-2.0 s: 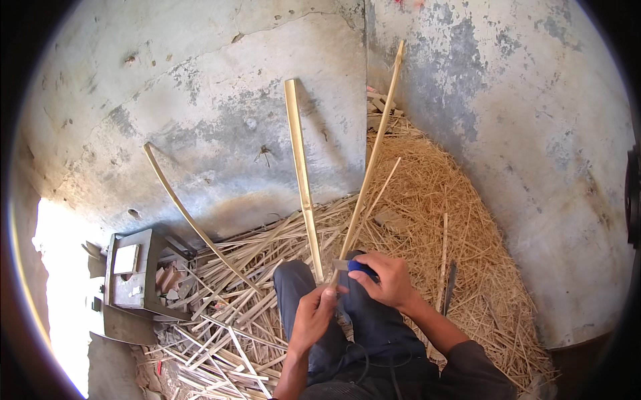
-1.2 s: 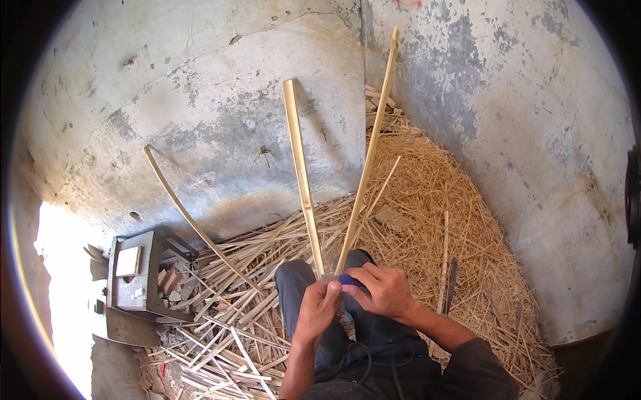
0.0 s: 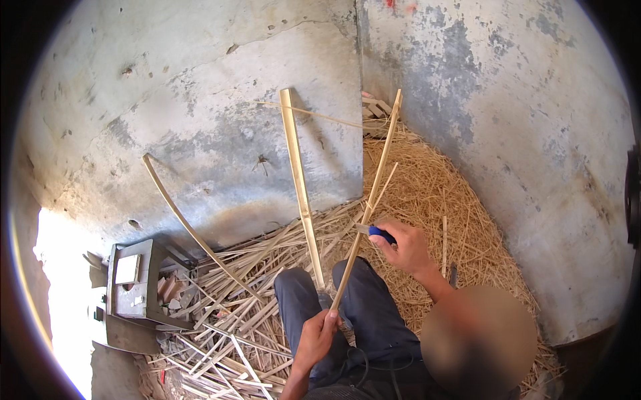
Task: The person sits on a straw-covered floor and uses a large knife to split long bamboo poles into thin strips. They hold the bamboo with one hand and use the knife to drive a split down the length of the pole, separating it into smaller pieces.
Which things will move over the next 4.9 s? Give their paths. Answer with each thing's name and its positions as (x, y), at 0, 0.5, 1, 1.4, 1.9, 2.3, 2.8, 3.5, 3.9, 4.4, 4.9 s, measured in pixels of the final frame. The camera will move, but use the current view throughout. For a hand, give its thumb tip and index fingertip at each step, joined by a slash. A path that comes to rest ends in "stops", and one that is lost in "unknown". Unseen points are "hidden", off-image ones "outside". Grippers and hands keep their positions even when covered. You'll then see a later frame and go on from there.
long bamboo slat: (368, 212) (365, 217) (363, 250) (353, 252) (345, 257) (348, 258) (344, 269) (328, 268) (334, 286) (329, 294) (334, 302)
blue utility knife: (377, 232) (379, 220) (400, 180) (397, 180) (400, 189) (401, 190) (388, 200) (405, 220) (397, 213) (397, 220) (388, 226)
left hand: (332, 312)/(338, 325) (331, 317)/(334, 329) (326, 344)/(326, 352) (305, 342)/(308, 350) (302, 306)/(289, 288) (342, 273)/(342, 285) (334, 288)/(336, 301) (328, 287)/(316, 295) (336, 298)/(321, 303) (330, 306)/(315, 311) (337, 310)/(324, 317)
right hand: (373, 237)/(379, 226) (375, 224)/(381, 215) (394, 177)/(399, 177) (391, 181)/(398, 176) (392, 194)/(400, 183) (395, 196)/(404, 186) (381, 203)/(389, 195) (397, 221)/(394, 223) (384, 219)/(383, 203) (389, 224)/(395, 229) (392, 231)/(391, 227)

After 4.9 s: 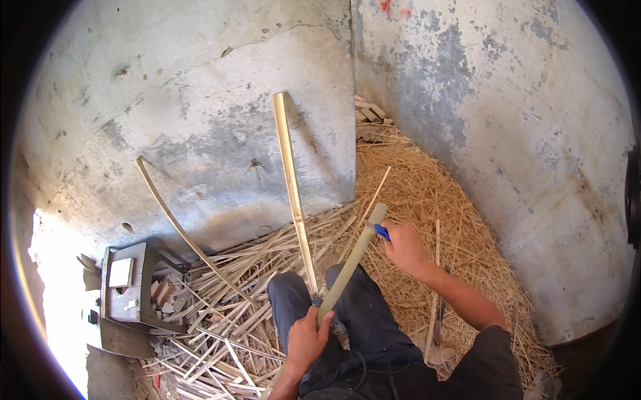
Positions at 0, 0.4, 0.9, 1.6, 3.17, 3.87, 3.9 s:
long bamboo slat: (327, 306) (321, 310) (314, 317) (313, 314) (333, 302) stops
blue utility knife: (380, 230) (380, 238) (396, 240) (383, 240) (404, 226) (375, 252) (374, 252)
left hand: (330, 314)/(317, 321) (324, 320)/(309, 326) (312, 328)/(300, 333) (315, 325)/(301, 331) (329, 302)/(345, 296) (335, 302)/(345, 295) (335, 303)/(346, 296)
right hand: (384, 235)/(383, 232) (382, 245)/(383, 246) (392, 257)/(395, 264) (382, 245)/(386, 244) (405, 234)/(408, 223) (375, 262)/(383, 245) (375, 262)/(383, 244)

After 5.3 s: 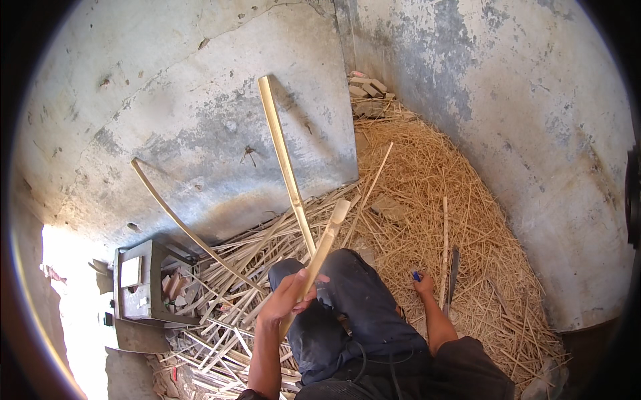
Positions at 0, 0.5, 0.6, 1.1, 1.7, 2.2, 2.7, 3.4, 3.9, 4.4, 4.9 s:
long bamboo slat: (303, 288) (266, 291) (254, 296) (228, 281) (250, 271) (262, 283) (268, 279) (278, 299) (280, 236) (290, 218) (290, 209)
large steel machete: (452, 281) (454, 282) (451, 281) (447, 283) (494, 261) (465, 292) (465, 285) (511, 207) (401, 237) (375, 249) (373, 243)
left hand: (304, 270)/(324, 282) (299, 251)/(300, 266) (298, 243)/(297, 260) (325, 256)/(318, 260) (338, 264)/(337, 264) (342, 269)/(341, 269) (366, 277)/(360, 267) (335, 285)/(329, 284) (327, 234)/(333, 227) (335, 223)/(336, 221) (318, 213)/(326, 231)
right hand: (415, 280)/(420, 272) (444, 305)/(452, 309) (441, 305)/(449, 311) (429, 312)/(438, 312) (491, 292)/(513, 275) (462, 305)/(479, 284) (467, 300)/(470, 295) (485, 254)/(488, 237) (392, 265)/(393, 264) (372, 277)/(373, 279) (367, 276)/(369, 283)

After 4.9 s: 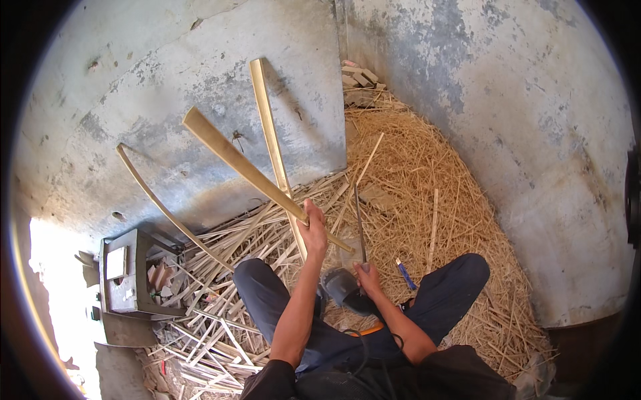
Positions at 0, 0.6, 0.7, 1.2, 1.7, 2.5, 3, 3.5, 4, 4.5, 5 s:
long bamboo slat: (278, 196) (282, 186) (278, 191) (273, 202) (293, 186) (290, 186) (288, 184) (302, 173) (294, 180) (292, 183) (281, 193)
large steel machete: (361, 232) (354, 242) (353, 226) (357, 232) (359, 258) (361, 256) (362, 259) (359, 258) (363, 257) (364, 247) (361, 261)
left hand: (307, 200)/(315, 219) (308, 193)/(316, 212) (307, 196)/(314, 214) (303, 203)/(311, 218) (323, 198)/(331, 215) (322, 200)/(332, 217) (321, 198)/(331, 216) (329, 193)/(338, 213) (325, 198)/(333, 218) (321, 198)/(331, 217) (314, 200)/(321, 215)
right hand: (354, 265)/(357, 273) (349, 271)/(353, 277) (350, 262)/(353, 268) (355, 269)/(355, 274) (359, 285)/(360, 286) (361, 285)/(361, 288) (361, 283)/(365, 285) (357, 282)/(359, 284) (360, 280)/(361, 281) (360, 278)/(363, 281) (364, 284)/(363, 290)

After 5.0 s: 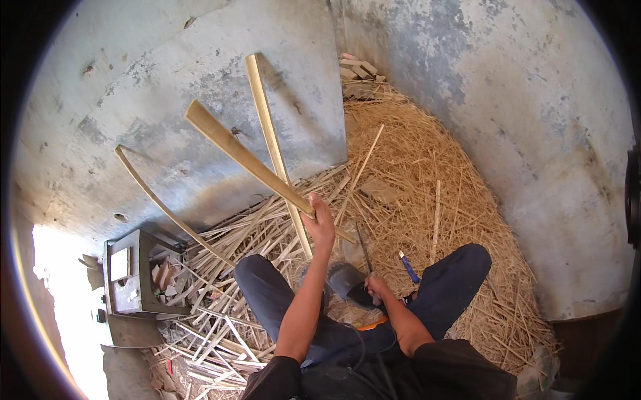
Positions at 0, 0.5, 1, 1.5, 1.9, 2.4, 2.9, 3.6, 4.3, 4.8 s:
long bamboo slat: (280, 188) (275, 193) (234, 224) (266, 246) (288, 257) (244, 259) (272, 196) (297, 182) (314, 171) (292, 179)
large steel machete: (365, 255) (368, 265) (368, 262) (405, 188) (447, 176) (408, 196) (363, 239) (369, 212) (364, 252) (363, 255)
left hand: (314, 195)/(322, 209) (302, 195)/(313, 209) (240, 206)/(260, 223) (175, 256)/(195, 272) (185, 274)/(201, 289) (181, 261)/(208, 275) (305, 198)/(311, 214) (330, 193)/(338, 211) (340, 188)/(347, 207) (315, 187)/(327, 205)
right hand: (368, 278)/(366, 284) (369, 285)/(371, 288) (368, 280)/(370, 283) (389, 218)/(374, 218) (414, 197)/(398, 193) (402, 207)/(391, 213) (361, 261)/(363, 270) (361, 248)/(363, 254) (365, 271)/(365, 277) (363, 276)/(364, 279)

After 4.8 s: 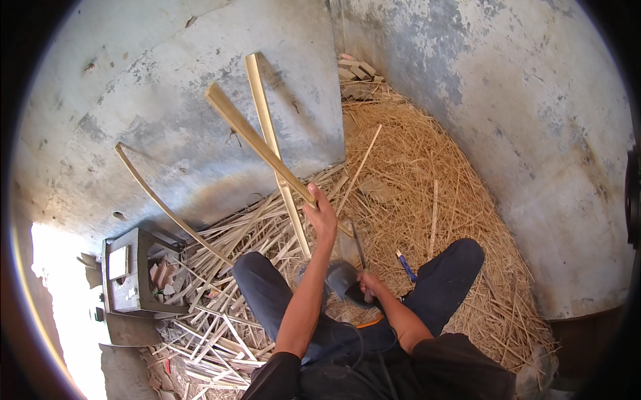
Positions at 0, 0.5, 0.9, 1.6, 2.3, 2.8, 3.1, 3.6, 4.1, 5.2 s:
long bamboo slat: (289, 177) (298, 166) (311, 162) (309, 162) (293, 174) (277, 191) (265, 214) (260, 250) (259, 261) (258, 256)
large steel machete: (360, 253) (361, 252) (360, 251) (361, 229) (368, 214) (374, 215) (360, 228) (364, 217) (368, 213) (361, 253)
left hand: (313, 185)/(324, 203) (322, 181)/(332, 199) (326, 180)/(334, 202) (329, 181)/(337, 201) (318, 184)/(329, 205) (306, 189)/(313, 207) (306, 205)/(311, 223) (308, 225)/(304, 248) (321, 243)/(307, 258) (315, 237)/(309, 255)
right hand: (360, 275)/(361, 277) (360, 272)/(361, 276) (357, 268)/(358, 271) (355, 258)/(357, 263) (357, 253)/(357, 258) (358, 254)/(360, 257) (355, 262)/(356, 265) (357, 255)/(358, 258) (361, 252)/(360, 256) (366, 272)/(367, 278)

